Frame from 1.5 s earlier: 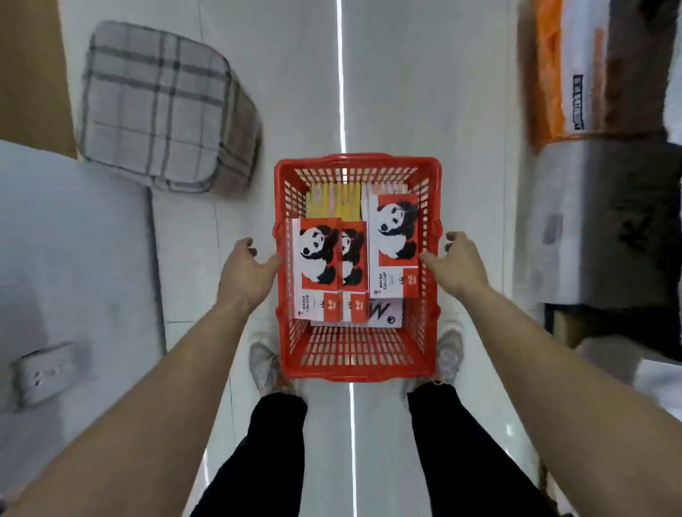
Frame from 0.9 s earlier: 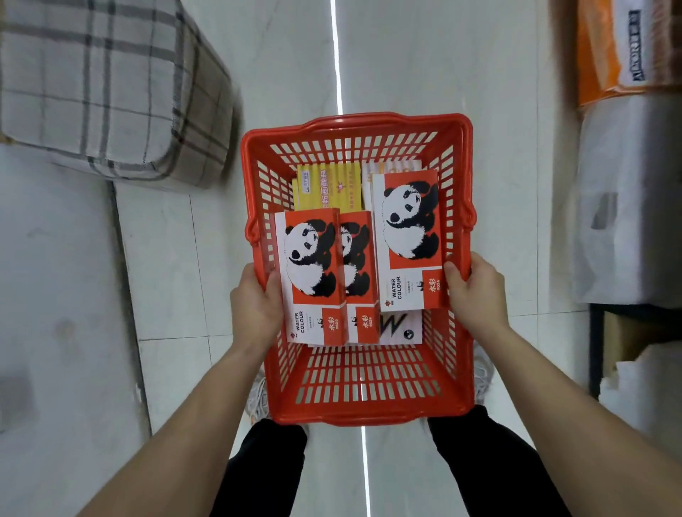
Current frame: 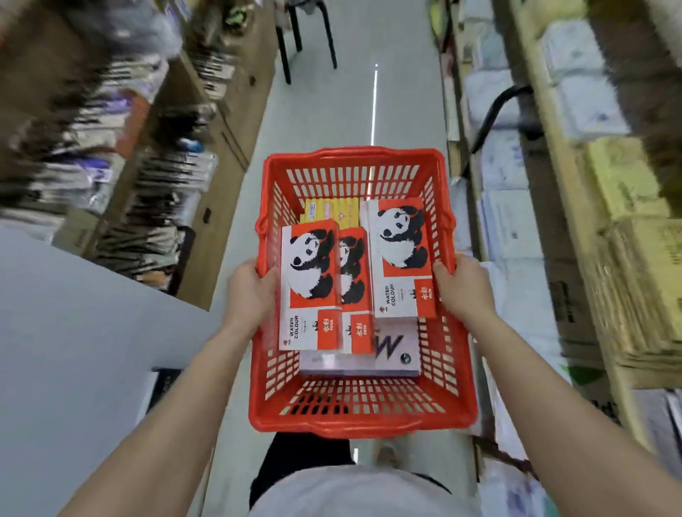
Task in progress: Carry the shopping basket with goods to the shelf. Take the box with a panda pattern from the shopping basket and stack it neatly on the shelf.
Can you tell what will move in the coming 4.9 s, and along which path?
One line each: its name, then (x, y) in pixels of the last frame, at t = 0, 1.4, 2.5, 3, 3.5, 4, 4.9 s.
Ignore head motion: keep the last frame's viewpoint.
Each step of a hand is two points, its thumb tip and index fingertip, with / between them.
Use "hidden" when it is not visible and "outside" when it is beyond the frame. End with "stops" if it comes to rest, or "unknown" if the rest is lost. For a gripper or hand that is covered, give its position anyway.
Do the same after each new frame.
red shopping basket: (360, 293) outside outside outside outside outside outside
stack of panda watercolour boxes: (317, 286) (317, 286) (317, 286) (317, 286) (317, 286) outside outside
left hand: (277, 264)/(278, 269) outside outside outside outside outside outside
right hand: (439, 263)/(436, 275) outside outside outside outside outside outside

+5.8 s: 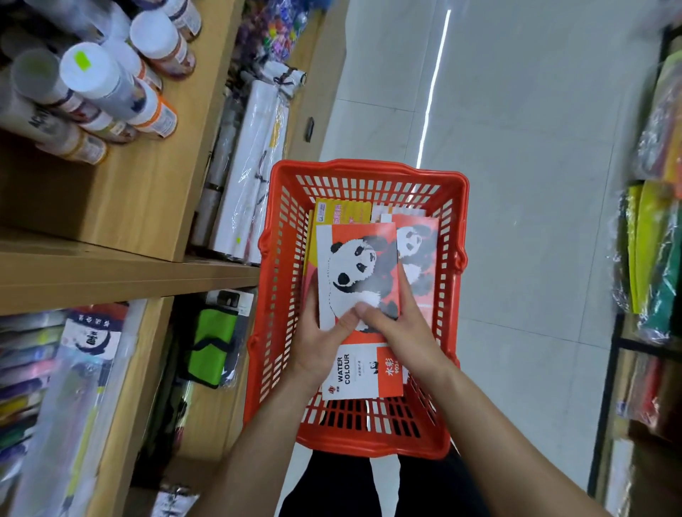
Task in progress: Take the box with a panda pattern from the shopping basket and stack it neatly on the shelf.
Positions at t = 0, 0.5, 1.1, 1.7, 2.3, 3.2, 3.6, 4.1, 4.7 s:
stack of panda watercolour boxes: (360, 309) (490, 319) (488, 329) (491, 326) (426, 334) hidden hidden hidden hidden
stack of panda watercolour boxes: (416, 267) (398, 279) (396, 279) (397, 277) (266, 352) hidden hidden hidden hidden
left hand: (360, 305)/(338, 273) (392, 280)/(363, 255) (396, 294)/(377, 264) (410, 291)/(377, 266) (240, 497)/(151, 406) unknown
right hand: (354, 305)/(381, 255) (494, 309)/(506, 283) (506, 324)/(502, 308) (500, 320)/(503, 301) (443, 398)/(430, 299) unknown

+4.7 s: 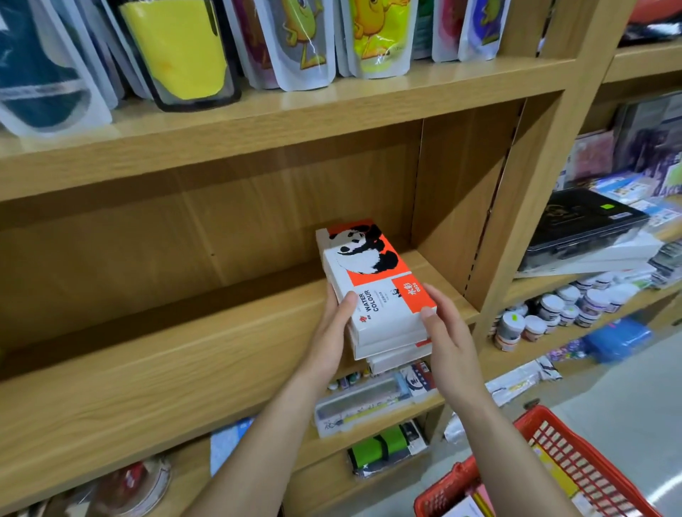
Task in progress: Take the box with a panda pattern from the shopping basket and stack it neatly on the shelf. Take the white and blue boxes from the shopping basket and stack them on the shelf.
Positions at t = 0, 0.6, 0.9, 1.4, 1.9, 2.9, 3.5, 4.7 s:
stack of panda watercolour boxes: (396, 355) (423, 295) (420, 269) (415, 263) (405, 267) hidden hidden hidden
stack of panda watercolour boxes: (373, 286) (419, 243) (420, 227) (420, 224) (416, 232) hidden hidden hidden
left hand: (358, 292)/(349, 274) (408, 252)/(396, 242) (431, 280)/(397, 251) (418, 298)/(389, 257) (430, 424)/(434, 400) (458, 494)/(469, 457) (446, 485)/(469, 459) (449, 483)/(470, 459)
right hand: (427, 304)/(418, 284) (426, 334)/(450, 308) (429, 323)/(452, 290) (428, 294)/(447, 263) (497, 412)/(521, 390) outside outside outside

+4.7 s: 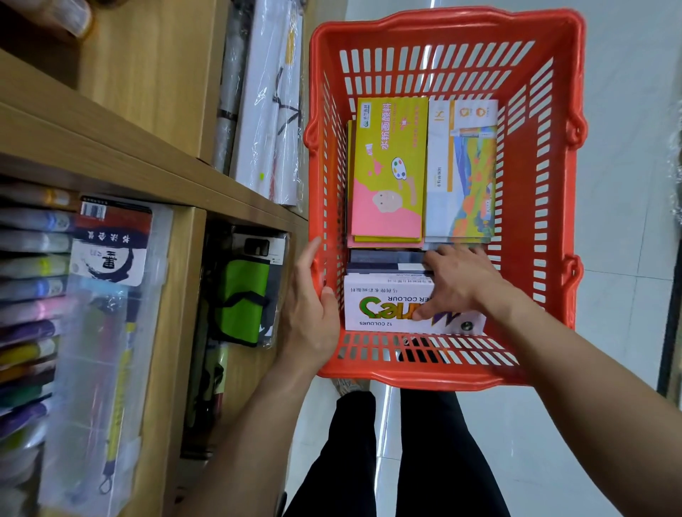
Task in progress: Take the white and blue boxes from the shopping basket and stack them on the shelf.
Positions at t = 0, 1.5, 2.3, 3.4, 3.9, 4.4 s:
white Marie's watercolour boxes: (413, 303) (609, 278) (610, 275) (614, 272) outside hidden
blue picture boxes: (386, 259) (416, 285) (419, 284) (428, 293) (428, 275) hidden
left hand: (322, 291)/(314, 238) (392, 294)/(393, 246) (401, 285)/(411, 244) (412, 307)/(411, 278) (413, 289)/(369, 234) unknown
right hand: (410, 318)/(426, 270) (597, 295)/(602, 287) (607, 290)/(595, 284) (602, 288)/(594, 281) outside unknown

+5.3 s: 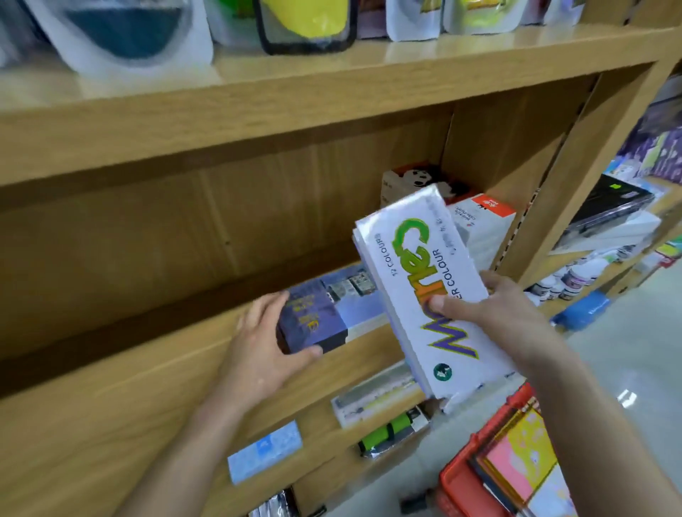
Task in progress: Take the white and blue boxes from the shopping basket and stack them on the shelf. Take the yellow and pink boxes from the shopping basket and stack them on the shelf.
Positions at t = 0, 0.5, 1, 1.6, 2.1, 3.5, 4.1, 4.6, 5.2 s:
white Marie's watercolour boxes: (435, 293) (352, 251) (357, 269) (401, 237) stops
blue picture boxes: (339, 307) (326, 306) (347, 311) (395, 279) (411, 291) stops
stack of yellow and pink boxes: (522, 453) (522, 453) (522, 453) (522, 453) (522, 453) (526, 451) (533, 446) (521, 459) (514, 475)
left hand: (320, 349)/(286, 296) (266, 323)/(249, 308) (362, 309)/(316, 275) (406, 274)/(376, 255) (410, 302)/(383, 271) (508, 475)/(481, 464) (534, 460)/(484, 447) (524, 473)/(476, 455) (529, 488)/(479, 451)
right hand: (434, 306)/(438, 290) (345, 244)/(355, 253) (374, 244)/(377, 252) (424, 301)/(444, 267) (461, 332)/(462, 303) (534, 456)/(556, 450) (542, 449)/(558, 445) (546, 459)/(564, 454) (535, 470)/(535, 466)

